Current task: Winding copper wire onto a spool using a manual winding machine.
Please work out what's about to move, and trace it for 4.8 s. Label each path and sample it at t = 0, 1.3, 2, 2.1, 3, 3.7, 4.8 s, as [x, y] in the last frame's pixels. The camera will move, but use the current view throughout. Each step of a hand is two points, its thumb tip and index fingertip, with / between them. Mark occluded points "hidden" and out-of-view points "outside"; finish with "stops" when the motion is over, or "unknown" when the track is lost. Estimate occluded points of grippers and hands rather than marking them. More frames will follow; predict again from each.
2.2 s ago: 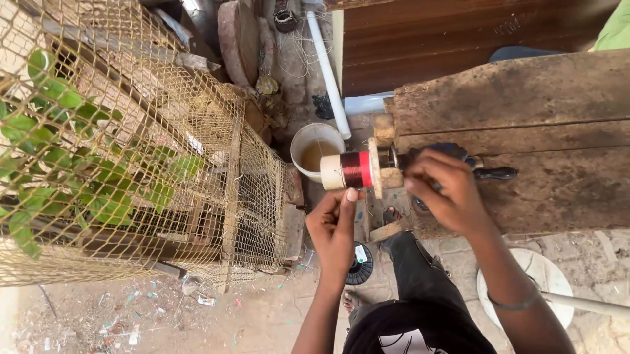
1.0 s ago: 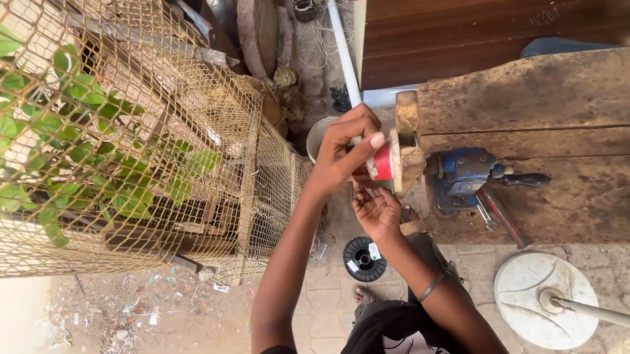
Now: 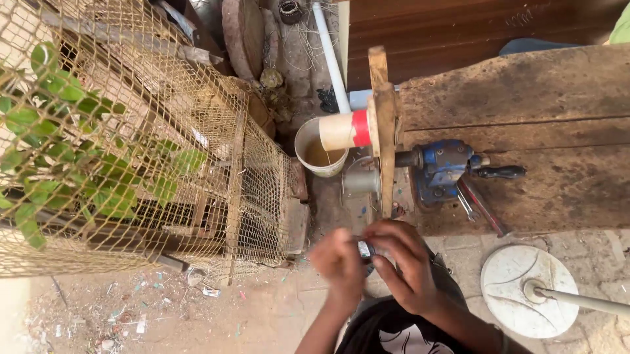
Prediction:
copper wire coil: [362, 246] hidden hidden hidden outside [582, 184] [564, 202]
wooden winding arm with two spools: [385, 143] [385, 143] [385, 143] [385, 143] [385, 143] [385, 143] [385, 186]
blue crank with black handle: [500, 172] [500, 172] [500, 172] [500, 172] [500, 172] [500, 172] [485, 203]
left hand: [346, 231]/[348, 259] [397, 236]/[401, 226] [391, 241]/[404, 239] [389, 242]/[401, 237] [353, 229]/[349, 207] [342, 187]/[352, 182] [375, 251]/[385, 266]
right hand: [377, 250]/[373, 235] [418, 220]/[414, 219] [418, 226]/[413, 225] [418, 230]/[417, 221] [453, 271]/[445, 271] [616, 201]/outside [479, 213]/[490, 202]

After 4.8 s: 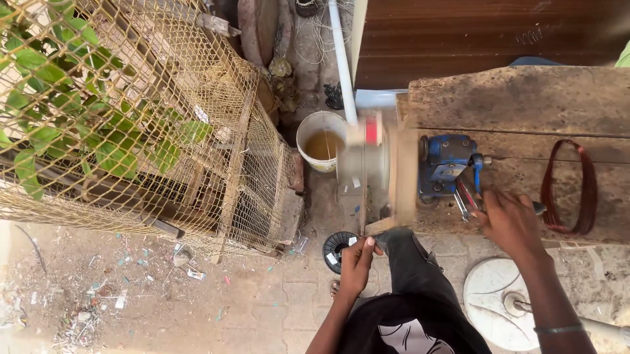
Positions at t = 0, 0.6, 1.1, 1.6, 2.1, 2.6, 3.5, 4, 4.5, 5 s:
wooden winding arm with two spools: [396, 162] [393, 148] [389, 155] [402, 125] [388, 135] [392, 148] [392, 132] [393, 132] [395, 137] [395, 127]
blue crank with black handle: [484, 200] [503, 207] [526, 170] [523, 121] [495, 107] [483, 141] [490, 212] [526, 178] [517, 109] [483, 127]
copper wire strand and winding: [364, 182] [368, 165] [365, 157] [367, 163] [355, 144] [364, 163] [359, 131] [357, 130] [357, 146] [361, 128]
left hand: [371, 239]/[379, 254] [371, 242]/[379, 259] [372, 239]/[378, 255] [371, 239]/[376, 259] [364, 237]/[369, 258] [366, 239]/[369, 261] stops
right hand: [476, 212]/[488, 202] [505, 209]/[508, 188] [535, 167]/[532, 145] [542, 122]/[529, 104] [496, 112]/[491, 103] [479, 153]/[482, 141] [499, 216]/[493, 194] [528, 161]/[525, 149] [524, 105]/[516, 97] [490, 136]/[483, 115]

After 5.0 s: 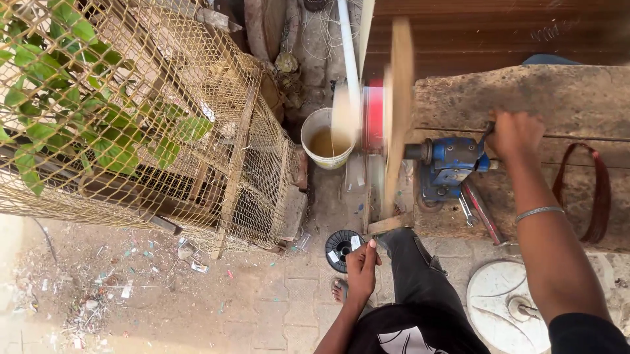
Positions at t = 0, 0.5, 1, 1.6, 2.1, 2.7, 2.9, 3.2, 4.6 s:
wooden winding arm with two spools: [399, 128] [393, 146] [391, 138] [404, 175] [399, 146] [398, 142] [406, 117] [406, 164] [404, 157]
blue crank with black handle: [490, 128] [482, 175] [508, 211] [537, 124] [499, 120] [484, 187] [498, 211] [526, 196] [489, 189]
copper wire strand and winding: [365, 128] [364, 144] [363, 154] [367, 155] [369, 158] [368, 155] [368, 139] [365, 159] [370, 167]
right hand: [498, 136]/[491, 115] [486, 192]/[491, 184] [519, 197]/[511, 190] [545, 111]/[538, 104] [503, 126]/[498, 110] [496, 200]/[492, 185] [508, 215]/[506, 196] [525, 179]/[531, 174] [497, 205]/[494, 191]

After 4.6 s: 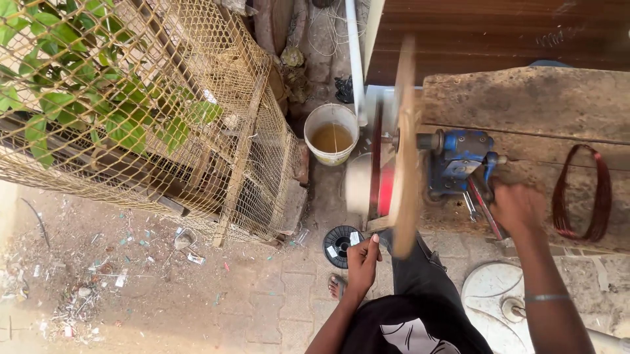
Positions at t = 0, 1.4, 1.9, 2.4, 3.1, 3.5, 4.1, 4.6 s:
wooden winding arm with two spools: [408, 152] [408, 135] [409, 125] [418, 109] [426, 117] [414, 152] [416, 113] [422, 115]
blue crank with black handle: [490, 187] [497, 138] [493, 201] [545, 154] [497, 138] [490, 191] [547, 153] [508, 119]
copper wire strand and winding: [376, 159] [378, 147] [375, 145] [376, 143] [382, 149] [377, 150] [378, 142] [382, 148]
right hand: [497, 202]/[495, 189] [504, 140]/[502, 140] [503, 207]/[500, 193] [556, 151]/[549, 136] [506, 136]/[507, 140] [495, 204]/[494, 190] [563, 140]/[552, 131] [522, 120]/[517, 113]

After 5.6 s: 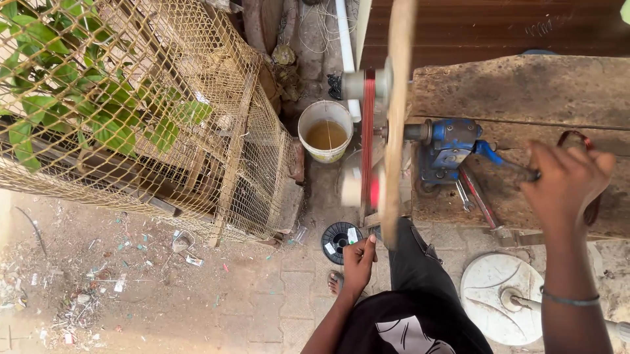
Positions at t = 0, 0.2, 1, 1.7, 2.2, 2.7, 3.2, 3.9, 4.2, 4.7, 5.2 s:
wooden winding arm with two spools: [396, 130] [396, 154] [402, 113] [395, 125] [408, 164] [404, 113] [402, 152] [397, 141] [418, 156] [399, 125] [395, 153]
blue crank with black handle: [530, 175] [538, 129] [484, 154] [531, 175] [522, 97] [484, 146] [495, 200] [538, 104] [509, 105] [482, 168] [520, 199]
copper wire strand and winding: [367, 141] [367, 154] [370, 144] [367, 141] [372, 144] [371, 129] [368, 152] [369, 152] [375, 144] [370, 131] [367, 153]
right hand: [532, 159]/[533, 152] [553, 117]/[542, 106] [476, 162]/[487, 153] [539, 166]/[533, 155] [531, 86]/[530, 85] [484, 157]/[485, 131] [500, 203]/[500, 191] [541, 111]/[532, 102] [507, 117]/[507, 104] [485, 177]/[485, 169] [526, 196]/[522, 187]

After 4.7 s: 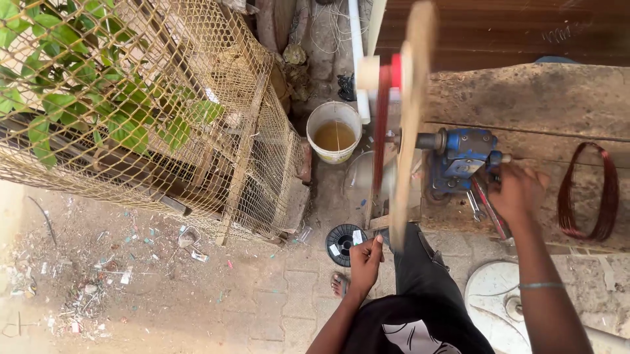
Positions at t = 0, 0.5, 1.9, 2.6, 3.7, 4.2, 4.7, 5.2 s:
wooden winding arm with two spools: [411, 128] [406, 156] [409, 124] [406, 133] [422, 168] [409, 116] [408, 129] [407, 136]
blue crank with black handle: [493, 175] [532, 207] [491, 171] [554, 181] [497, 160] [513, 208] [566, 147] [524, 106]
copper wire strand and winding: [381, 133] [377, 155] [381, 130] [377, 144] [382, 144] [378, 125] [378, 144] [380, 132]
right hand: [496, 184]/[496, 175] [538, 205]/[534, 195] [491, 182]/[497, 180] [543, 167]/[552, 168] [482, 167]/[496, 148] [514, 212]/[515, 203] [551, 143]/[557, 143] [513, 120]/[519, 105]

